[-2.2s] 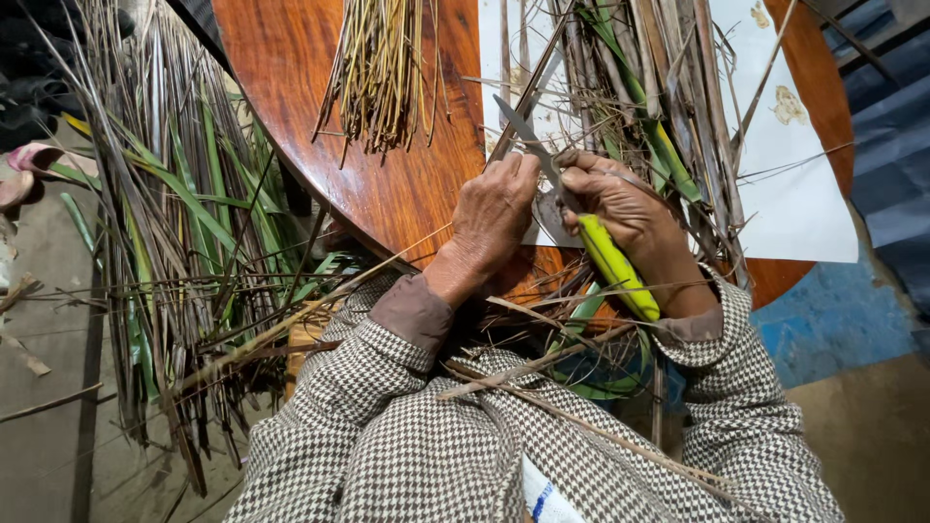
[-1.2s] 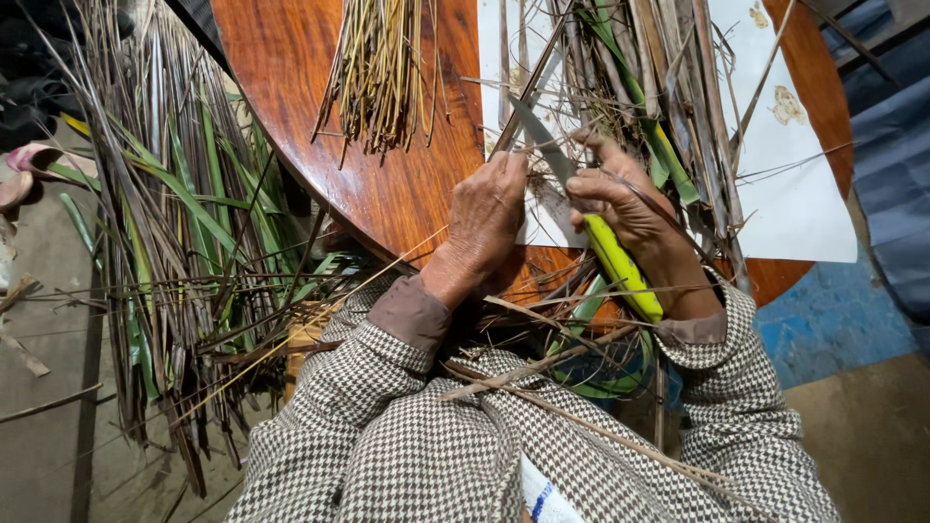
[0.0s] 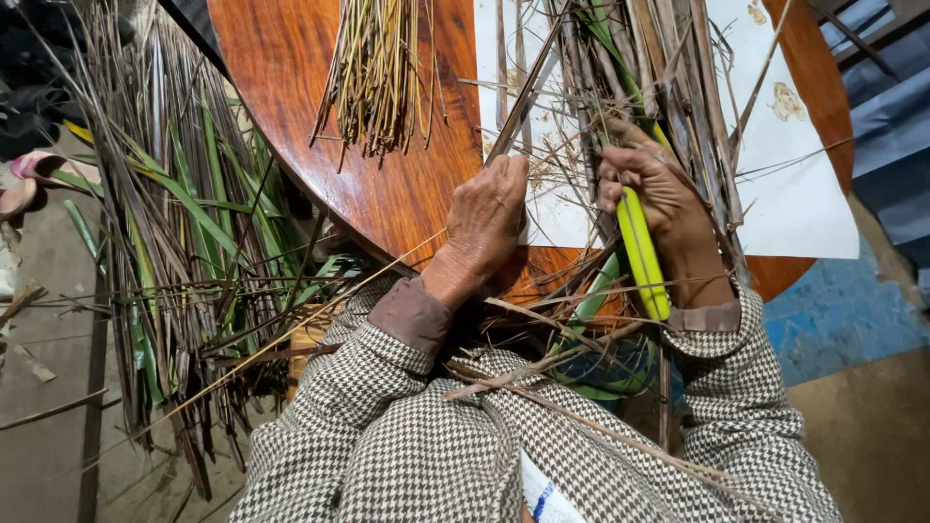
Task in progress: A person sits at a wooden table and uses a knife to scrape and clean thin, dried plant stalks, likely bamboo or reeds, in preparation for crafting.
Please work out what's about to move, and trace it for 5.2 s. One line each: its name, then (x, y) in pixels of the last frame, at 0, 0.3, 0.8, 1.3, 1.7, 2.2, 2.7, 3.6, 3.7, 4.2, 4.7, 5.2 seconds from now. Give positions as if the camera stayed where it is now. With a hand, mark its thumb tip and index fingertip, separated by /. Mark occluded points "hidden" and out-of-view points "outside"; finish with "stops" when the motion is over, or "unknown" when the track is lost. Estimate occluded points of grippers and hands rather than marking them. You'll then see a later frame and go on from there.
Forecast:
knife with yellow-green handle: (623, 189) (603, 205) (613, 197) (618, 208) (606, 211) (626, 196) (611, 207) (609, 207) (607, 207) (620, 197) (603, 219) (620, 204)
right hand: (603, 153)/(605, 124) (575, 176)/(589, 123) (588, 165)/(597, 109) (591, 173)/(585, 126) (576, 183)/(568, 139) (603, 162)/(603, 124) (581, 176)/(579, 142) (582, 176)/(583, 134) (581, 178)/(584, 138) (594, 161)/(599, 130) (573, 186)/(559, 148) (595, 170)/(591, 144)

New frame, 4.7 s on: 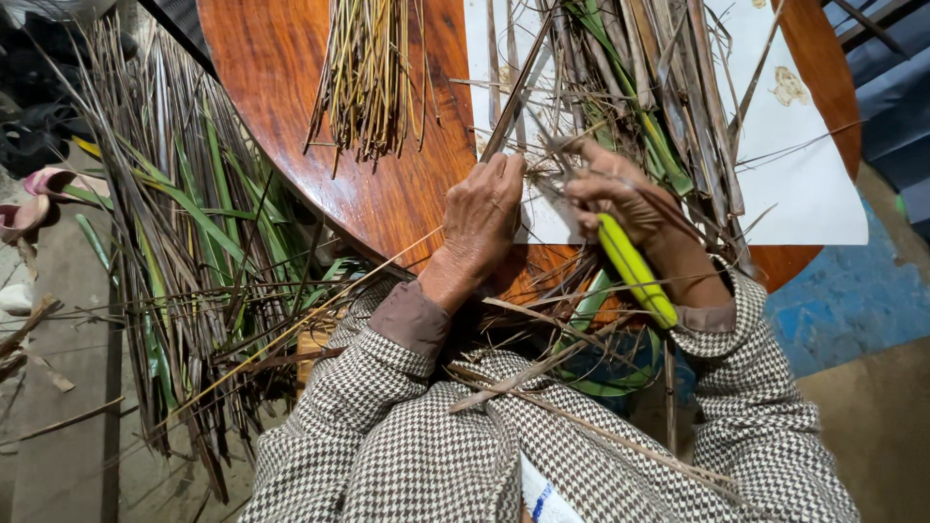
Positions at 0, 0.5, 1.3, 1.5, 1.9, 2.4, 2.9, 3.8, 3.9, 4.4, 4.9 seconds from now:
knife with yellow-green handle: (600, 215) (617, 198) (605, 213) (620, 195) (589, 222) (626, 191) (595, 216) (645, 180) (632, 195) (617, 208) (606, 227)
thin yellow stalk: (400, 254) (400, 255) (398, 258) (399, 253) (399, 254) (400, 253) (400, 252) (401, 247) (400, 246) (391, 172) (481, 76)
left hand: (505, 198)/(514, 181) (510, 199)/(520, 184) (505, 195)/(516, 179) (504, 194)/(514, 179) (509, 196)/(520, 184) (512, 197)/(523, 187) (514, 189)/(525, 185) (511, 187)/(521, 183) (512, 187)/(520, 183) (516, 157)/(517, 169) (528, 120)/(527, 126)
right hand: (567, 182)/(554, 144) (590, 165)/(586, 139) (581, 170)/(563, 147) (607, 153)/(597, 130) (561, 180)/(549, 159) (609, 152)/(605, 131) (574, 179)/(565, 159) (636, 139)/(638, 119) (618, 152)/(615, 128) (600, 165)/(585, 147) (579, 190)/(559, 163)

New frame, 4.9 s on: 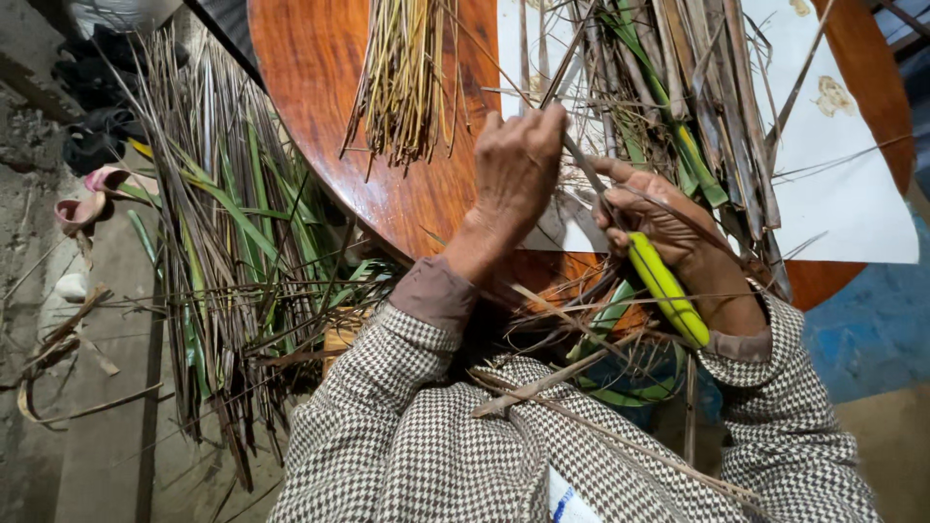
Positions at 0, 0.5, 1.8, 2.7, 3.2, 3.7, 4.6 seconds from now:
knife with yellow-green handle: (632, 234) (633, 230) (633, 225) (630, 227) (638, 210) (664, 191) (605, 200)
rolled dark brown dried leaf: (552, 93) (552, 93) (550, 120) (559, 119) (598, 149) (613, 137) (613, 137)
left hand: (556, 127)/(555, 133) (485, 106)/(512, 89) (526, 156)/(531, 147) (548, 155)/(546, 118) (565, 186)/(561, 185) (554, 139)/(549, 132) (595, 156)/(584, 171)
right hand: (606, 196)/(585, 169) (607, 191)/(604, 184) (614, 183)/(604, 166) (611, 189)/(603, 167) (627, 172)/(622, 148) (661, 157)/(657, 134) (622, 155)/(611, 133)

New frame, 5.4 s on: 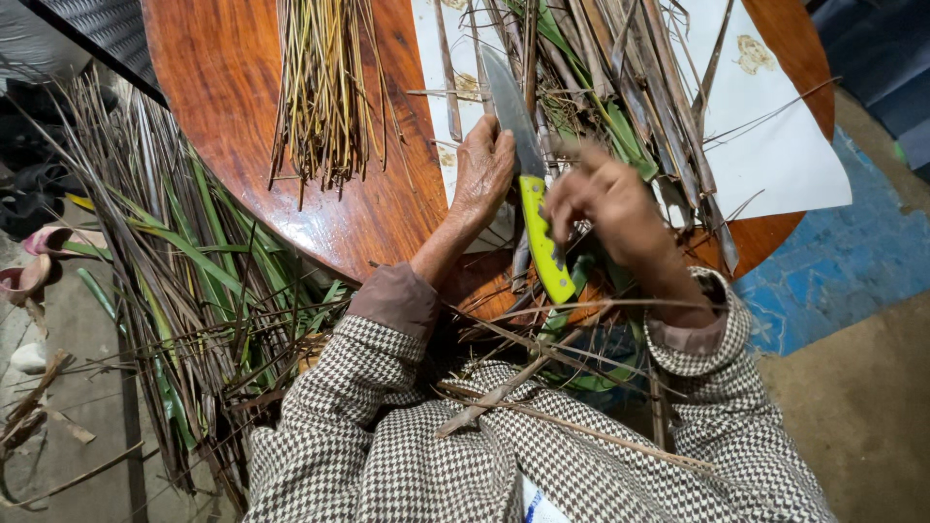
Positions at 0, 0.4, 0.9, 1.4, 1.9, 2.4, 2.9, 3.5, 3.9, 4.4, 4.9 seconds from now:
knife with yellow-green handle: (532, 179) (535, 178) (537, 172) (633, 128) (597, 152) (572, 173) (568, 183) (572, 173) (596, 150) (549, 130) (559, 136)
rolled dark brown dried leaf: (529, 123) (529, 123) (529, 123) (520, 130) (516, 127) (514, 126) (503, 141) (503, 141) (475, 131) (469, 142) (447, 132)
long grey-brown dried leaf: hidden hidden hidden hidden hidden hidden hidden (541, 31) (499, 69) (515, 86) (524, 99)
left hand: (506, 135)/(507, 147) (509, 134)/(510, 145) (515, 125)/(514, 143) (531, 145)/(528, 154) (533, 147)/(528, 133) (540, 136)/(534, 112) (588, 101)/(612, 88) (549, 68)/(556, 60) (513, 155)/(512, 132) (520, 251)/(515, 178) (503, 191)/(490, 181)
right hand: (567, 176)/(543, 147) (618, 145)/(628, 114) (525, 199)/(539, 156) (618, 145)/(627, 95) (567, 174)/(575, 122) (559, 187)/(554, 124) (564, 186)/(563, 187) (563, 184)/(550, 145) (587, 132)/(580, 114) (524, 108)/(515, 99) (526, 120)/(527, 114)

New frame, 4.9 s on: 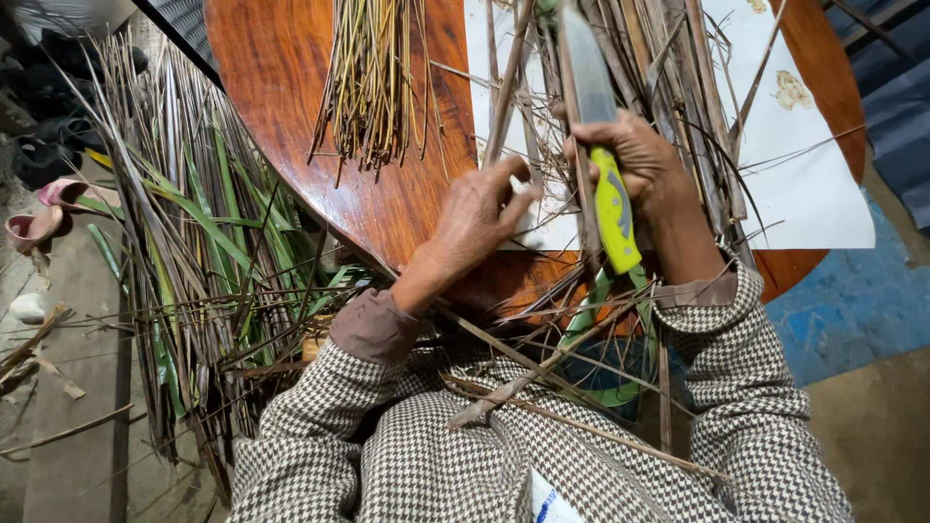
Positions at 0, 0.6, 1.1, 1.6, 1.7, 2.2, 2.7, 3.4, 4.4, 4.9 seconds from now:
knife with yellow-green handle: (600, 148) (589, 160) (588, 163) (589, 172) (588, 169) (588, 163) (587, 162) (580, 162) (585, 190) (585, 204)
bundle of yellow cleaned stalks: (371, 81) (371, 81) (364, 65) (341, 59) (336, 56) (329, 46) (318, 50) stops
rolled dark brown dried leaf: (498, 131) (475, 131) stops
long grey-brown dried leaf: (571, 109) (561, 116) (561, 117) (561, 126) (560, 119) (560, 114) (558, 111) (549, 127) (527, 111) (526, 93)
left hand: (540, 195)/(527, 184) (442, 135)/(454, 109) (388, 115)/(406, 113) (378, 93)/(377, 77) (374, 107)/(376, 82) (332, 98)/(344, 44) (393, 109)/(379, 69) (562, 176)/(550, 176) (522, 163)/(510, 146) (510, 171)/(508, 153)
right hand: (570, 129)/(571, 123) (561, 139)/(548, 127) (562, 140)/(546, 129) (565, 156)/(550, 142) (562, 153)/(547, 144) (563, 148)/(546, 134) (561, 146)/(547, 135) (558, 135)/(557, 142) (571, 154)/(563, 139) (566, 167)/(547, 148)

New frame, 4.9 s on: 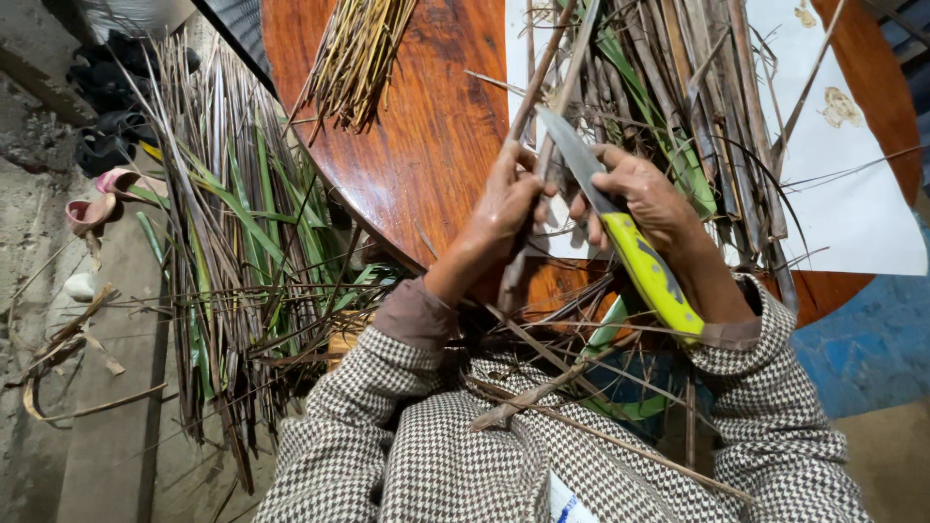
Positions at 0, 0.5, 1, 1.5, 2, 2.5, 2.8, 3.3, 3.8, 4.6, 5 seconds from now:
knife with yellow-green handle: (615, 215) (610, 243) (613, 248) (615, 242) (594, 216) (602, 194) (612, 182) (618, 177) (621, 179) (582, 181) (583, 178)
rolled dark brown dried leaf: (517, 126) (517, 126) (517, 126) (517, 126) (517, 126) (517, 126) (517, 126) (517, 126) (509, 141) (477, 193) (445, 220)
long grey-brown dried leaf: (561, 102) (542, 94) (542, 93) (545, 90) (555, 92) (586, 93) (603, 97) (623, 102) (632, 108) (596, 97) (592, 100)
left hand: (540, 179)/(540, 161) (512, 162)/(512, 160) (514, 165)/(508, 161) (514, 171)/(511, 168) (523, 175)/(519, 171) (551, 203)/(552, 195) (550, 223)/(550, 217) (541, 240)/(537, 236) (494, 206)/(494, 206) (519, 166)/(528, 162) (472, 199)/(484, 194)
right hand: (597, 176)/(579, 157) (586, 212)/(558, 167) (586, 217)/(560, 170) (585, 212)/(560, 167) (570, 184)/(553, 143) (577, 161)/(564, 135) (592, 145)/(583, 128) (607, 134)/(599, 115) (621, 133)/(615, 102) (576, 139)/(575, 118) (577, 137)/(571, 121)

